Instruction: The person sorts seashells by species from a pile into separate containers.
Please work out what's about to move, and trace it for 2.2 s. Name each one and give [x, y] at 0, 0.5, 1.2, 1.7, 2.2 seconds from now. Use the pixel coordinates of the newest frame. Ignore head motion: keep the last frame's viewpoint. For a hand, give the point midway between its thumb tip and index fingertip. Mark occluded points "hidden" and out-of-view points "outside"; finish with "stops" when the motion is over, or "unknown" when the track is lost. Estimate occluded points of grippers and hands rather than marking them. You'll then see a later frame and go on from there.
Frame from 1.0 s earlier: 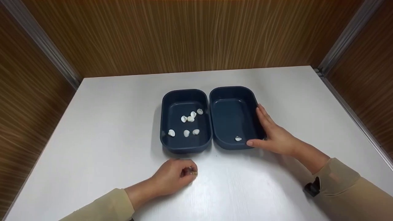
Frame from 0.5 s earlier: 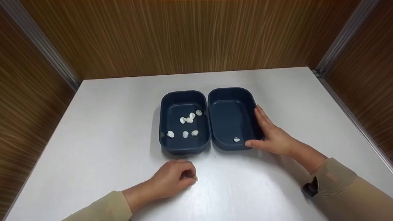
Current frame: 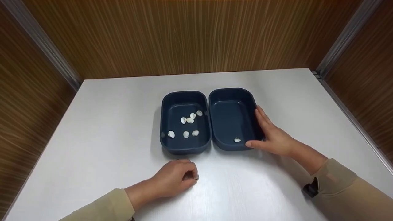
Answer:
small grey-white seashell: [196, 178] [195, 177] [202, 169] [212, 133] [220, 118]
left hand: [198, 177] [200, 177] [209, 167] [218, 134] [225, 118]

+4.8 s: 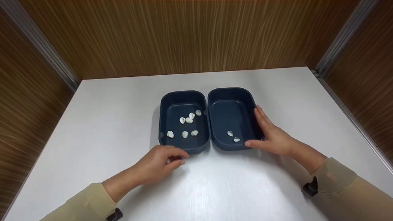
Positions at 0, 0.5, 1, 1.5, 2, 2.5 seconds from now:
small grey-brown seashell: [176, 162] [176, 162] [175, 163] [176, 169] [186, 168] [201, 153]
left hand: [190, 159] [182, 165] [180, 166] [180, 169] [192, 169] [208, 154]

